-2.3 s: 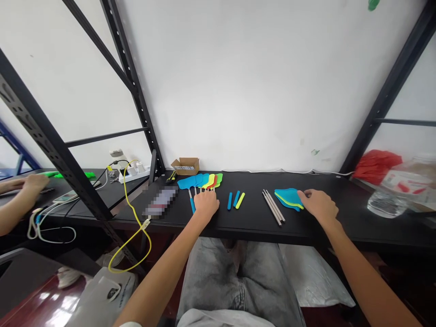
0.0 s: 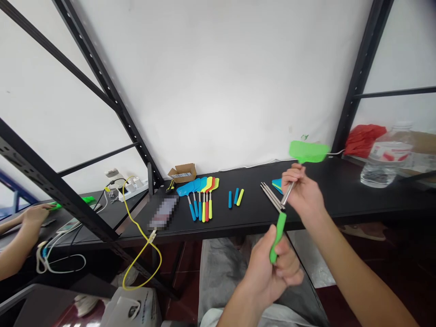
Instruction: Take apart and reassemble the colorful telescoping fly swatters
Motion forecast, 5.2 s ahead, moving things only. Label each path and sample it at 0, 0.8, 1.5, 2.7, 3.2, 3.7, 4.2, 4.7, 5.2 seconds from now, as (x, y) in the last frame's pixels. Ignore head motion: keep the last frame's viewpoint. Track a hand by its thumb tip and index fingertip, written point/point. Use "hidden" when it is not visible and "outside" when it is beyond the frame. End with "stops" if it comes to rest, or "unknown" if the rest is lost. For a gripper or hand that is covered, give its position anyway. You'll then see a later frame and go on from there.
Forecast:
green swatter head: (309, 152) (269, 164) (255, 160) (240, 177) (284, 185) (272, 190) stops
green handle grip: (277, 237) hidden hidden hidden (239, 200) stops
metal telescoping rod: (289, 192) (287, 205) (277, 210) (269, 200) (269, 200) (269, 200) hidden hidden hidden
yellow swatter head: (216, 183) (216, 183) (216, 183) (216, 183) (216, 183) (217, 183) (248, 160) (252, 160) (239, 155)
yellow handle grip: (211, 209) (211, 209) (211, 209) (211, 209) (223, 205) (237, 200) (252, 194) (249, 192) (234, 190)
metal telescoping rod: (211, 195) (211, 195) (211, 195) (211, 195) (211, 195) (214, 195) (250, 180) (251, 178) hidden
left hand: (272, 221)/(276, 250) (263, 186)/(258, 190) (244, 171)/(246, 183) (243, 185)/(246, 199) (217, 207)/(212, 209) (219, 205)/(215, 211) (260, 199)/(257, 206) (252, 194)/(253, 212) (232, 191)/(237, 206)
right hand: (298, 163)/(301, 168) (269, 181)/(268, 190) (257, 184)/(259, 189) (252, 173)/(250, 169) (295, 179)/(298, 179) (276, 175)/(275, 177) (249, 176)/(247, 180) (249, 171)/(249, 178) (234, 167)/(237, 171)

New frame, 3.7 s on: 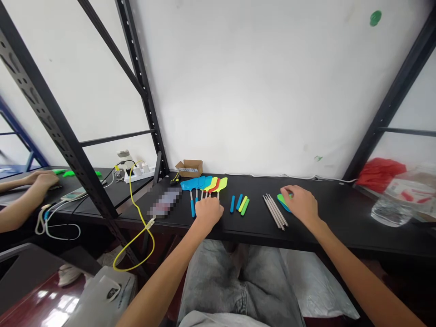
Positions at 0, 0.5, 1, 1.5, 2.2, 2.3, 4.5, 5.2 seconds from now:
yellow swatter head: (222, 183) (258, 168) (262, 169) (249, 162) (243, 161) (242, 163) (193, 168) (222, 180)
yellow handle grip: (241, 205) (258, 202) (256, 199) (242, 194) (239, 196) (239, 196) (230, 205) (230, 205)
metal telescoping rod: (218, 194) (258, 188) (259, 186) hidden hidden hidden (267, 227) (269, 215)
left hand: (221, 206)/(217, 210) (265, 208)/(261, 215) (258, 202)/(256, 220) (240, 195)/(242, 210) (236, 197)/(241, 214) (238, 198)/(242, 216) (211, 174)/(216, 182) (231, 192)/(233, 201)
right hand: (284, 189)/(282, 191) (257, 184)/(254, 187) (258, 178)/(258, 185) (245, 171)/(247, 176) (240, 175)/(244, 174) (239, 177)/(243, 176) (248, 203)/(251, 210) (252, 190)/(250, 189)

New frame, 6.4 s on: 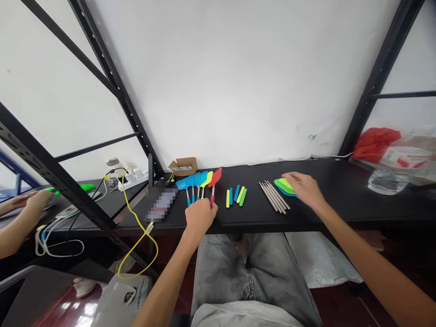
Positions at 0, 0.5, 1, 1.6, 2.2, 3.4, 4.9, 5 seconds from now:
red swatter head: (216, 176) (251, 158) (250, 157) (241, 159) (239, 153) (315, 128) (255, 156) (239, 158)
red handle grip: (212, 202) (253, 197) (244, 199) (240, 195) (234, 198) (216, 212) hidden hidden
metal telescoping rod: (213, 191) (252, 180) (247, 179) (240, 180) (236, 175) (294, 171) (260, 199) (257, 207)
left hand: (213, 204)/(209, 210) (257, 204)/(255, 216) (244, 195)/(246, 213) (242, 198)/(244, 217) (233, 196)/(235, 213) (225, 218)/(222, 221) (237, 196)/(234, 187) (240, 188)/(244, 186)
right hand: (283, 178)/(280, 180) (251, 172)/(249, 177) (246, 167)/(248, 173) (238, 170)/(240, 173) (236, 161)/(237, 167) (309, 133)/(308, 147) (255, 179)/(253, 189) (248, 185)/(248, 196)

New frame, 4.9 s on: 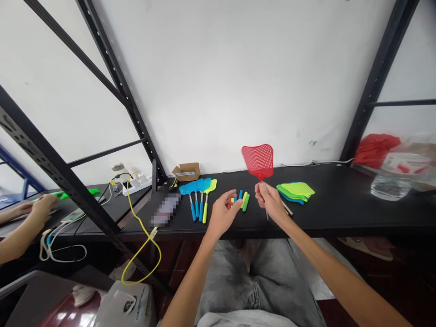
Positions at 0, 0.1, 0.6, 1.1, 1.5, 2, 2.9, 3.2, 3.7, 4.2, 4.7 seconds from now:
red swatter head: (258, 160) (243, 162) (227, 176) (203, 185) (212, 188) (290, 176) (292, 190) stops
metal telescoping rod: (264, 202) (261, 210) (256, 230) (262, 202) (264, 204) (268, 206) hidden hidden hidden hidden hidden
yellow swatter head: (211, 185) (211, 185) (211, 185) (211, 185) (211, 185) (211, 185) (247, 166) (258, 163) (272, 149) (248, 168) (224, 183)
yellow handle grip: (205, 213) (205, 213) (205, 213) (205, 213) (205, 213) (218, 207) (242, 195) (254, 198) (227, 202) stops
metal telescoping rod: (206, 198) (206, 198) (206, 198) (206, 198) (206, 198) (206, 198) (244, 185) (255, 184) (283, 190) (270, 208) (256, 223)
left hand: (241, 199)/(238, 190) (244, 192)/(248, 189) (236, 182)/(245, 189) (214, 186)/(221, 192) (224, 191)/(231, 199) (218, 205)/(215, 208) (243, 200)/(237, 202) (257, 197)/(261, 211) (233, 208)/(233, 214) (224, 203)/(222, 198) (234, 189)/(237, 202)
right hand: (258, 183)/(257, 192) (252, 188)/(252, 199) (238, 196)/(241, 210) (253, 187)/(249, 177) (247, 185)/(245, 187) (295, 175)/(297, 169) (256, 186)/(251, 191) (252, 184)/(253, 185) (279, 169)/(277, 167) (258, 183)/(257, 188) (238, 198)/(240, 209)

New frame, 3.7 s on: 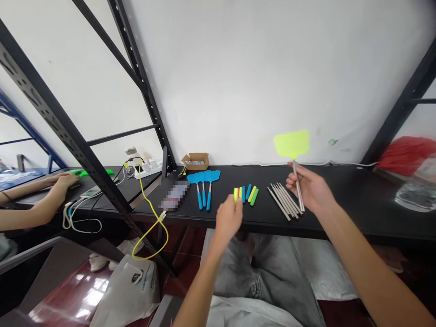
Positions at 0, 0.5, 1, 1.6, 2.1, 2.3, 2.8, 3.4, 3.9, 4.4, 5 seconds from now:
yellow swatter head: (292, 144) (264, 161) (239, 174) (199, 157) (217, 174) (237, 179) (310, 183) (316, 182) stops
metal telescoping rod: (298, 188) (283, 205) (267, 219) (277, 210) (273, 209) (278, 206) (278, 206) (278, 206) hidden hidden hidden
blue swatter head: (213, 175) (213, 175) (213, 175) (213, 175) (213, 175) (213, 175) (213, 175) (225, 158) (283, 148) (284, 155) (276, 152)
blue handle grip: (208, 201) (208, 201) (208, 201) (208, 201) (208, 201) (208, 201) (210, 195) (221, 188) (266, 195) (265, 211) (232, 192)
metal telescoping rod: (210, 187) (210, 187) (210, 187) (210, 187) (210, 187) (210, 187) (210, 187) (223, 176) (273, 177) (275, 182) (290, 194)
left hand: (242, 201)/(241, 208) (232, 196)/(230, 191) (245, 182)/(247, 196) (210, 161)/(218, 167) (227, 179)/(235, 187) (248, 185)/(250, 199) (214, 198)/(207, 200) (222, 191)/(217, 194) (266, 201)/(268, 211) (263, 206)/(270, 224) (230, 197)/(229, 193)
right hand: (296, 166)/(293, 164) (271, 179)/(269, 184) (249, 192)/(249, 203) (259, 186)/(257, 195) (263, 185)/(263, 185) (251, 179)/(248, 181) (315, 180)/(318, 176) (290, 176)/(291, 180) (271, 173)/(266, 178) (280, 160)/(280, 169) (280, 173)/(275, 173)

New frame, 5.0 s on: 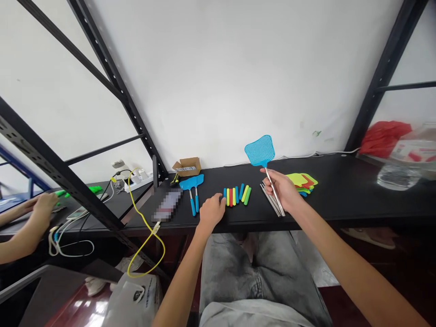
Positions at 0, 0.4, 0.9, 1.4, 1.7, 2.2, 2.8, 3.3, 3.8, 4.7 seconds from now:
blue swatter head: (260, 151) (226, 172) (193, 167) (207, 177) (232, 176) (302, 173) (290, 175) stops
metal telescoping rod: (275, 192) (264, 212) (262, 215) (268, 197) (265, 204) stops
blue swatter head: (196, 181) (196, 181) (196, 181) (196, 181) (196, 181) (196, 181) (201, 173) (255, 156) (262, 155) (272, 140)
blue handle grip: (197, 204) (197, 204) (197, 204) (197, 204) (197, 204) (200, 201) (203, 197) (254, 194) (257, 190) (216, 190)
metal telescoping rod: (196, 191) (196, 191) (196, 191) (196, 191) (196, 191) (196, 191) (202, 187) (254, 177) (259, 175) (292, 175)
left hand: (224, 200)/(222, 196) (237, 183)/(240, 196) (206, 170)/(211, 182) (217, 182)/(221, 192) (241, 185)/(240, 200) (205, 199)/(203, 198) (204, 200)/(201, 206) (257, 201)/(254, 204) (261, 193)/(259, 210) (221, 197)/(220, 202)
right hand: (268, 171)/(263, 171) (242, 186)/(242, 196) (245, 194)/(249, 207) (261, 184)/(261, 183) (247, 177)/(246, 172) (306, 172)/(311, 162) (290, 172)/(287, 173) (251, 174)/(250, 178) (257, 166)/(258, 173) (283, 157)/(278, 156)

